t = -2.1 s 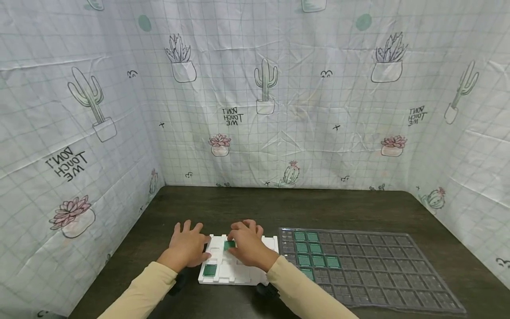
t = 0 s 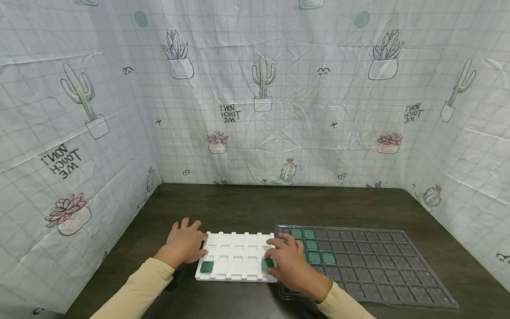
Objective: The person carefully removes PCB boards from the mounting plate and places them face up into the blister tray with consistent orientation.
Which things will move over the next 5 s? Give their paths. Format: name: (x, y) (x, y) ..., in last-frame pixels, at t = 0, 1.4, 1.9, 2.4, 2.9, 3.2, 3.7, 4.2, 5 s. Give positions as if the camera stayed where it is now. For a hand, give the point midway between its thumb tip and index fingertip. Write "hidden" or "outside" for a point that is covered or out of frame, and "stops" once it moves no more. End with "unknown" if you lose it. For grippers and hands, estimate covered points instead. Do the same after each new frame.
small green square PCB: (267, 264) (299, 267) (311, 269) (317, 268) stops
right hand: (270, 269) (301, 271) (312, 273) (319, 272) (320, 273) (315, 272) (298, 271) (282, 272) (255, 264)

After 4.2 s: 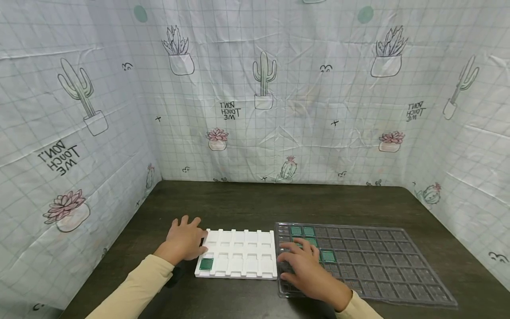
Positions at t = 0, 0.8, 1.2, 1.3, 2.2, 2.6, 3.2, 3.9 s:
right hand: (282, 272) (255, 264) (242, 260) (239, 260) (222, 260) (218, 261) (211, 266) (210, 268)

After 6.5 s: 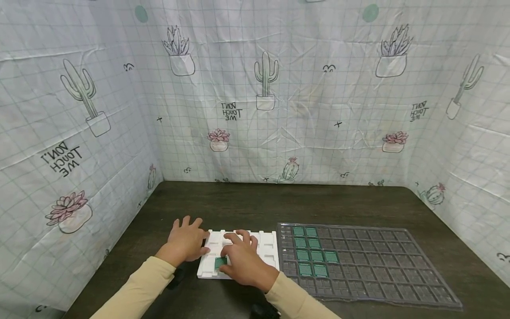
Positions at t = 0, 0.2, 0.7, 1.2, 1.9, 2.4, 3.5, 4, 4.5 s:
small green square PCB: (221, 263) (225, 263) (237, 261) (250, 260) (265, 257) (287, 257) (327, 266) (334, 269) hidden
right hand: (224, 267) (228, 266) (240, 263) (252, 263) (268, 260) (290, 260) (330, 269) (338, 273) unknown

